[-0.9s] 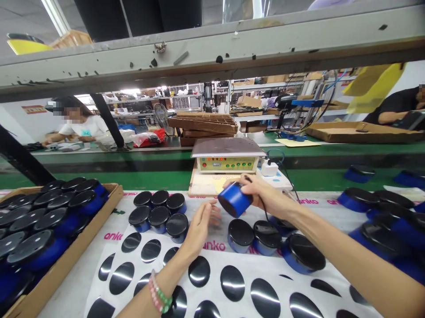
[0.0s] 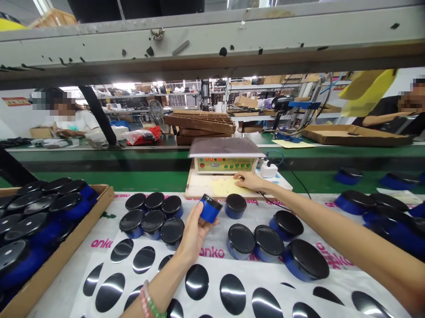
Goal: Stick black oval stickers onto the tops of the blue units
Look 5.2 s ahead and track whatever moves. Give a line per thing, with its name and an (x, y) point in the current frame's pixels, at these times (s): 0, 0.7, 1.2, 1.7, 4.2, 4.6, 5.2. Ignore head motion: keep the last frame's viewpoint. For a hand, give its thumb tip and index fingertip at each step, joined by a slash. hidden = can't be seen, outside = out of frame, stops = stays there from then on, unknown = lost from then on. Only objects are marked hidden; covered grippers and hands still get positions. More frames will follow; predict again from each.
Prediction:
black cable with plug: (263, 196) (262, 200) (261, 200) (261, 200) hidden (383, 177) (334, 220)
blue unit with black top: (235, 206) (235, 206) (235, 206) (235, 206) (235, 206) (235, 206) (245, 216)
blue unit with black top: (287, 225) (287, 225) (287, 225) (287, 225) (287, 225) (287, 225) (266, 216)
blue unit with black top: (306, 260) (306, 260) (306, 260) (306, 260) (306, 260) (306, 260) (294, 242)

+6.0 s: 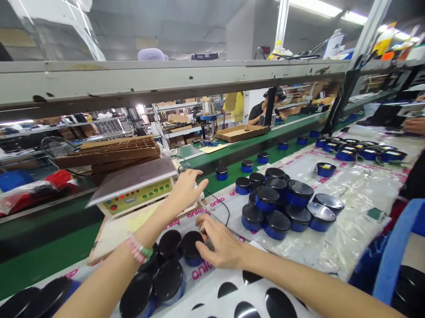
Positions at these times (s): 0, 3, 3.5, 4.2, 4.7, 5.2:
black cable with plug: (226, 210) hidden hidden (196, 223) (204, 228) (189, 234)
blue unit with black top: (138, 296) (138, 296) (138, 296) (138, 296) (132, 316) outside
blue unit with black top: (169, 282) (169, 282) (169, 282) (169, 282) (172, 276) (157, 270)
blue unit with black top: (193, 248) hidden hidden (170, 265) stops

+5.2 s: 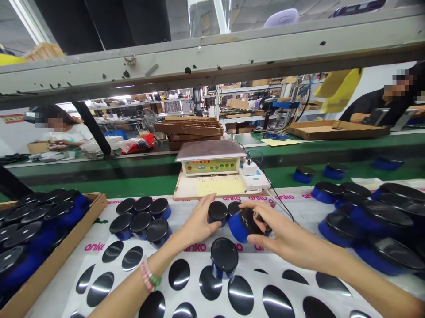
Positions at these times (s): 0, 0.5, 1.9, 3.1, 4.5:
black cable with plug: (287, 210) (259, 187) (266, 193) (295, 215) (307, 213)
blue unit with black top: (224, 257) (224, 257) (224, 257) (185, 234) (179, 233)
blue unit with black top: (245, 225) (230, 213) (176, 211) stops
blue unit with black top: (234, 209) hidden (241, 210) (243, 205) (243, 205)
left hand: (224, 223)/(221, 195) (236, 230)/(231, 191) (220, 238)/(217, 216) (187, 240)/(189, 220) (252, 200)/(267, 206)
right hand: (251, 235)/(265, 233) (229, 202)/(228, 202) (246, 217)/(242, 216) (306, 187)/(324, 201) (292, 233)/(301, 258)

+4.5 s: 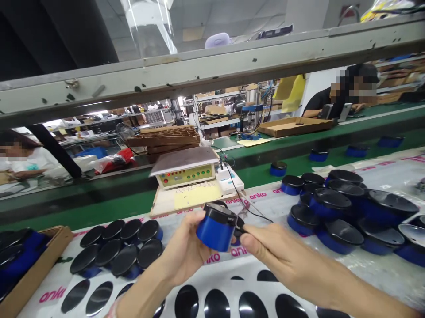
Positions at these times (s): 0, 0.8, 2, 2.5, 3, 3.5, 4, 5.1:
black cable with plug: (256, 215) (232, 217) (279, 222) (278, 255) (246, 234) (233, 239) (221, 209) (276, 201)
blue unit with black top: (216, 227) (214, 248) (215, 247) (215, 238) stops
blue unit with black top: (304, 219) (304, 219) (304, 219) (310, 217) (219, 254) (189, 260) (203, 272) (231, 195)
left hand: (207, 211)/(223, 214) (230, 271)/(223, 238) (213, 260)/(216, 231) (323, 232)/(310, 209) (204, 221)/(229, 228) (189, 295)/(200, 236) (226, 304)/(205, 245) (235, 206)/(229, 184)
right hand: (240, 238)/(254, 260) (231, 246)/(231, 259) (266, 268)/(278, 277) (262, 305)/(249, 298) (238, 276)/(243, 297) (220, 292)/outside (231, 272)/(229, 283) (298, 235)/(293, 232)

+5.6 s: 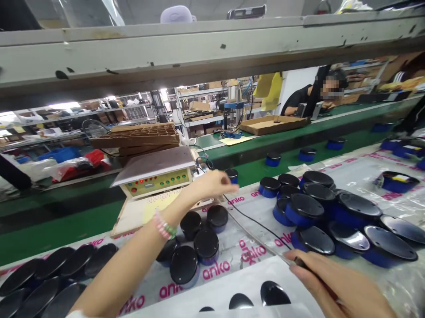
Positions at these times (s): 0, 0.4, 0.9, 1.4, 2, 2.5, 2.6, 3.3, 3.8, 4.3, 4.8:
black cable with plug: (266, 230) (253, 258) outside (189, 231) (189, 221) (337, 298) (332, 300) (307, 274) (230, 309) (228, 305) (232, 268)
blue unit with black top: (231, 178) (242, 172) (190, 298) outside outside (224, 264) (232, 260) (227, 251) (224, 245) stops
blue unit with black top: hidden hidden hidden hidden hidden hidden hidden (289, 219) (193, 289) (189, 302) outside
left hand: (237, 192)/(230, 188) (251, 179)/(247, 167) unknown

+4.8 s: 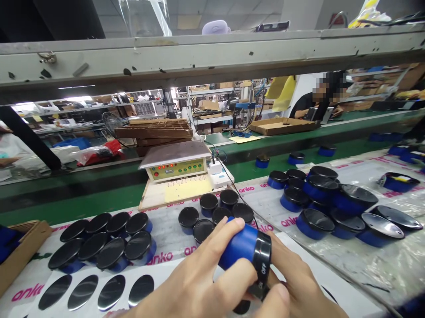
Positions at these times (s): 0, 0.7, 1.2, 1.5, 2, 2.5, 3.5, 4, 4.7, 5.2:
black cable with plug: (256, 221) (263, 232) (253, 215) (249, 208) (241, 199) (242, 200) (223, 184) (215, 182) (215, 183) (225, 196)
blue unit with black top: (222, 216) (222, 216) (222, 216) (222, 216) (222, 216) (222, 223) (213, 223) (197, 223) (39, 259) (13, 267)
blue unit with black top: (204, 231) (204, 231) (204, 231) (205, 235) (206, 240) (202, 247) stops
blue unit with black top: (243, 214) (243, 214) (243, 214) (241, 215) (255, 210) (248, 224) (248, 227) (248, 227) (248, 227) hidden
blue unit with black top: (246, 252) (230, 276) (229, 244) (245, 255) stops
left hand: (238, 277)/(273, 286) (232, 295)/(239, 242) (235, 256)/(230, 221) (234, 250)/(226, 223) (215, 261)/(214, 229) (233, 233)/(227, 211) (226, 225)/(228, 195) (223, 228)/(218, 200) (53, 241)/(38, 244) (164, 243)/(168, 234)
right hand: (262, 259)/(253, 264) (256, 279)/(257, 295) (306, 223)/(306, 232) (240, 219)/(249, 215) (253, 211)/(251, 200) (241, 206)/(252, 208) (225, 202)/(229, 205) (213, 204)/(220, 206) (185, 212)/(189, 207) (183, 227)/(187, 221)

